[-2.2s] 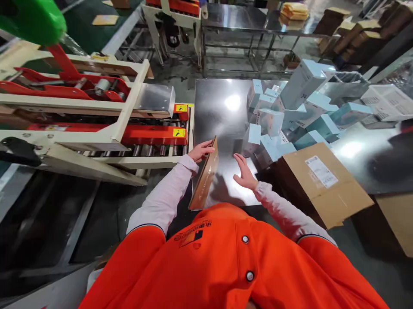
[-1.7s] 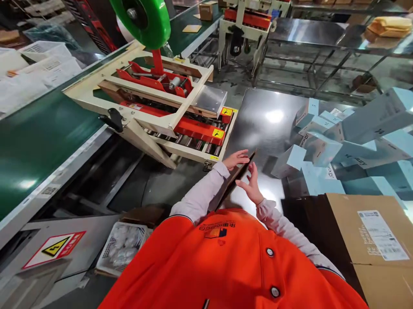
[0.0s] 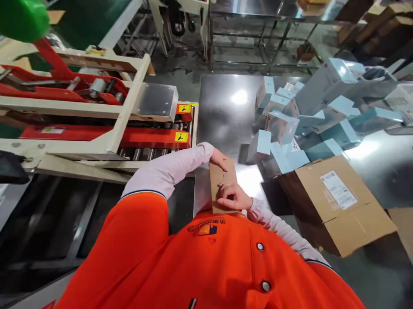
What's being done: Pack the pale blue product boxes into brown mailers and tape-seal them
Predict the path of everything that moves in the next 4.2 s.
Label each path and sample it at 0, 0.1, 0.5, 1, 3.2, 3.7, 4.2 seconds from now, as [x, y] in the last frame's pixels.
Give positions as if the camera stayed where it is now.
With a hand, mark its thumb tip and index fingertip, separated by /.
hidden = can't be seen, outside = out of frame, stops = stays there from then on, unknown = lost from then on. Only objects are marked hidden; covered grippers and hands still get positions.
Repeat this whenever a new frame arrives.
brown cardboard mailer: [224, 185] [229, 181] [248, 171] [239, 178] [203, 117] [186, 108] [186, 108]
brown cardboard mailer: [342, 202] [342, 202] [342, 202] [342, 202] [342, 202] [342, 202] [326, 198]
right hand: [222, 198]/[225, 199] [241, 177]/[238, 183] [271, 169]/[266, 173] [263, 177]/[259, 170] [221, 113]/[219, 115] [206, 128]/[205, 137] [358, 179]/[355, 179]

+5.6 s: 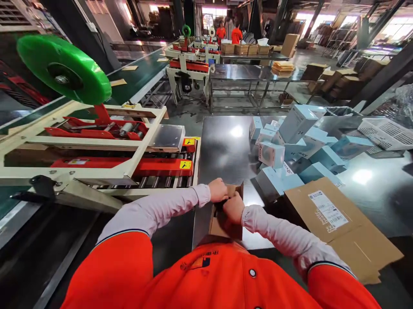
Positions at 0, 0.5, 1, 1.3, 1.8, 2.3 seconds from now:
brown cardboard mailer: [226, 215] [229, 204] [242, 201] [238, 216] [232, 209] [225, 212]
pale blue product box: [270, 183] [270, 183] [270, 183] [270, 183] [269, 183] [225, 202]
left hand: [231, 191]/[228, 194] [238, 195]/[241, 187] [222, 220]/[229, 218] [219, 205]/[222, 209] [259, 181]/[267, 175] [213, 214]/[217, 195]

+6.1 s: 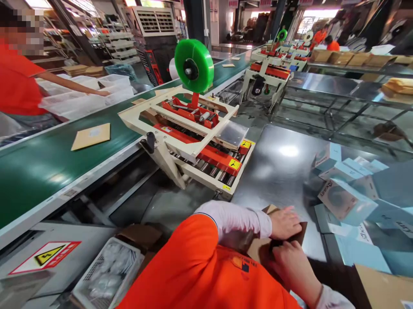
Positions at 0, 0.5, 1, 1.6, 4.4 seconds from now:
brown cardboard mailer: [274, 239] [277, 235] [291, 236] [299, 230] hidden
brown cardboard mailer: [387, 290] [387, 290] [387, 290] [387, 290] [340, 266]
pale blue product box: [345, 202] [345, 202] [345, 202] [361, 203] hidden
left hand: [298, 226]/[298, 219] [287, 224]/[291, 226] [261, 211]/[264, 217] [341, 198]/[361, 187] unknown
right hand: [274, 261]/[277, 265] [312, 227]/[298, 230] [315, 245]/[317, 247] [330, 244]/[319, 239] [359, 277]/[361, 266]

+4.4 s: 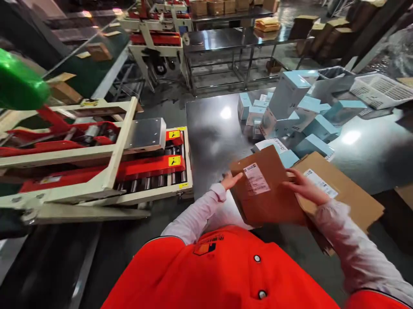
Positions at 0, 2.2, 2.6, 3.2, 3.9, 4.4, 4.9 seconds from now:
brown cardboard mailer: [266, 187] [236, 179] [235, 183] [231, 179] [222, 183] [229, 185] [178, 141]
pale blue product box: [271, 145] [271, 145] [271, 143] [212, 136] [225, 182] hidden hidden
right hand: [281, 181]/[281, 173] [254, 170]/[255, 173] [254, 181]/[253, 176] [251, 168]/[246, 168] [228, 190]/[230, 186] [235, 177]/[242, 173] [186, 130]/[190, 132]

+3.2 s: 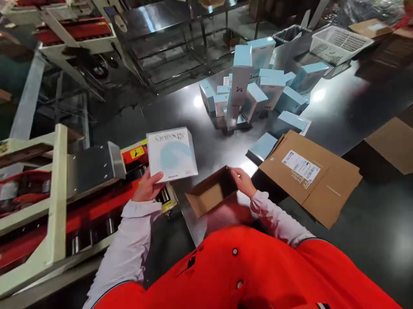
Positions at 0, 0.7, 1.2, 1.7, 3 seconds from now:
brown cardboard mailer: [212, 191] [205, 197] [215, 194] [146, 164] hidden
brown cardboard mailer: [311, 176] [311, 176] [311, 176] [311, 176] [216, 211]
pale blue product box: [172, 154] [204, 200] hidden hidden hidden
left hand: [169, 172]/[167, 167] [217, 217]/[207, 220] [216, 210]/[203, 186] [183, 203]/[177, 196] [214, 184]/[205, 174]
right hand: [231, 171]/[227, 170] [212, 204]/[215, 196] [218, 184]/[226, 174] [147, 146]/[155, 146] [215, 213]/[212, 192]

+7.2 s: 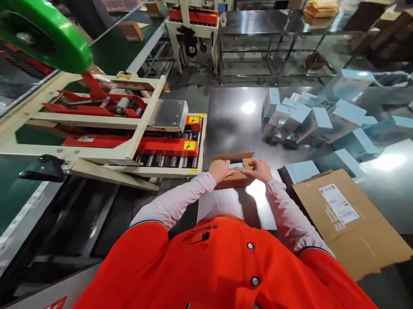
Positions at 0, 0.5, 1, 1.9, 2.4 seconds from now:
brown cardboard mailer: [233, 171] [236, 166] [194, 127] hidden hidden
brown cardboard mailer: [348, 221] [348, 221] [348, 221] [299, 209] [233, 195]
left hand: [236, 171]/[229, 165] [234, 178]/[232, 163] [220, 173]/[222, 166] unknown
right hand: [241, 171]/[248, 165] [252, 159]/[247, 161] [201, 124]/[198, 131] [320, 196]/[321, 195] [236, 180]/[235, 170]

